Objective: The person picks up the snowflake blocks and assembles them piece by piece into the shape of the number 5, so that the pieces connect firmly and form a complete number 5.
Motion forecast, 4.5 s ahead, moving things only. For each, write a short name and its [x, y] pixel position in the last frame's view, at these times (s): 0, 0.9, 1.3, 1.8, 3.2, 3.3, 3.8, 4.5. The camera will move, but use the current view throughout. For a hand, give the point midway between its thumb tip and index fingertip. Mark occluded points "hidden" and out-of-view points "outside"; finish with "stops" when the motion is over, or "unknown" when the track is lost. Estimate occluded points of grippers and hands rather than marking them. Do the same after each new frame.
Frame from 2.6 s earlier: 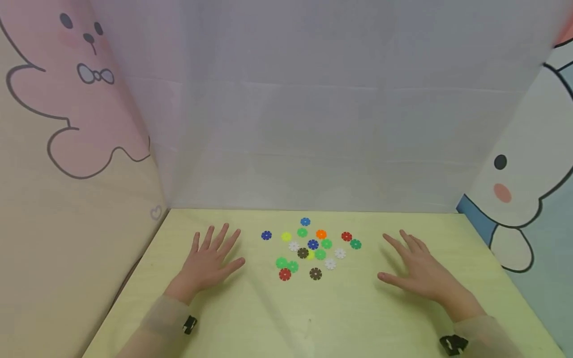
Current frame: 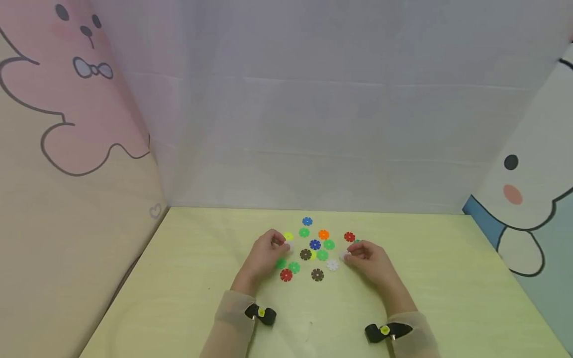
white snowflake block: [289, 247] [307, 245] [312, 247] [312, 249] [310, 254] [310, 253] [295, 246] [297, 246]
white snowflake block: [346, 255] [327, 246] [323, 249] [321, 250] [318, 253] [318, 253] [303, 247] [304, 248]
left hand: [286, 245] [305, 247] [310, 250] [310, 251] [309, 256] [308, 255] [294, 249] [297, 249]
right hand: [345, 254] [325, 248] [322, 249] [322, 252] [318, 256] [318, 256] [331, 256] [331, 264]

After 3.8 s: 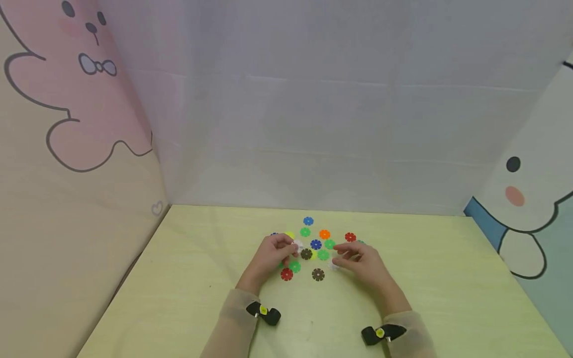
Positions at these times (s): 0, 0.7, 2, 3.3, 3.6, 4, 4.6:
white snowflake block: [332, 265] [334, 264] [327, 244] [319, 249] stops
right hand: [332, 256] [331, 263] [325, 244] [319, 249] stops

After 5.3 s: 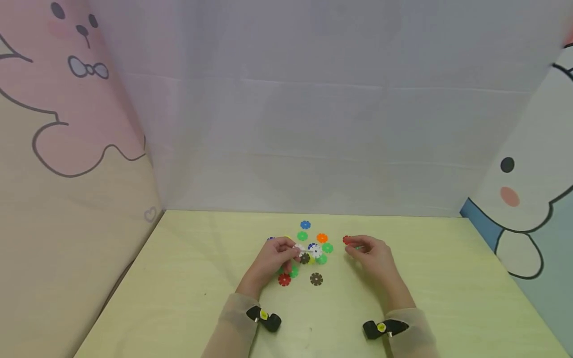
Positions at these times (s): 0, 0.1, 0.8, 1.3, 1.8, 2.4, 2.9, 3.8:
teal snowflake block: [358, 248] [358, 248] [358, 248] [358, 248] [357, 248] [360, 251] [347, 244] [328, 249]
right hand: [346, 245] [351, 245] [365, 247] [361, 248] [356, 249] [359, 250] [347, 242] [328, 249]

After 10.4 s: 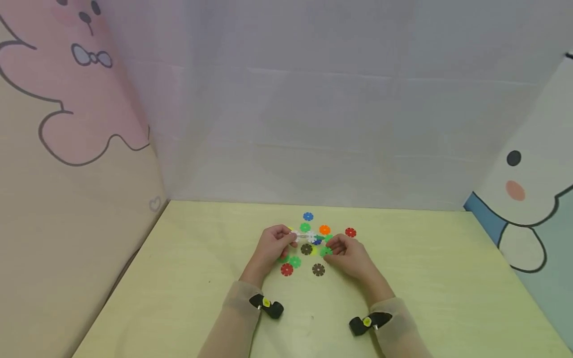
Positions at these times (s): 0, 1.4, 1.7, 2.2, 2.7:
light green snowflake block: [326, 252] [331, 239] stops
right hand: [325, 252] [334, 237] stops

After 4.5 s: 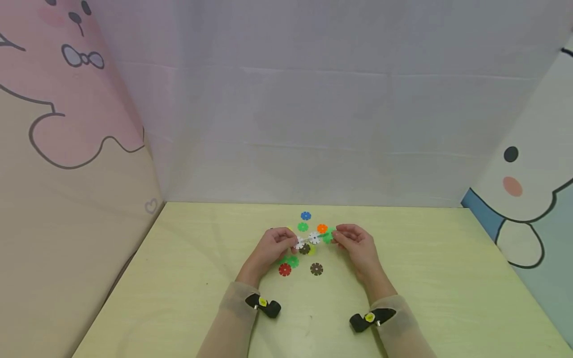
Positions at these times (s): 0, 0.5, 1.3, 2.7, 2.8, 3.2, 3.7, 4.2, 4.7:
white snowflake block: [306, 241] [307, 242] [301, 231] [295, 227] [295, 227] [297, 228] [297, 229] stops
white snowflake block: [314, 238] [315, 239] [308, 224] [294, 219] [294, 219] [296, 219] [296, 221] [297, 222] [300, 223]
teal snowflake block: [322, 236] [322, 236] [313, 218] [294, 211] [294, 210] [295, 210] [295, 212] stops
light green snowflake block: [329, 234] [330, 233] [318, 213] [293, 204] [293, 203] [295, 203] [294, 204] [296, 205] [299, 207]
brown snowflake block: [316, 268] [316, 268] [316, 268] [316, 268] [317, 268] [319, 265] [322, 250] [322, 239] [313, 239]
right hand: [334, 231] [332, 231] [326, 240] [313, 269] [314, 269] [318, 263] [322, 251] [321, 243] [313, 243]

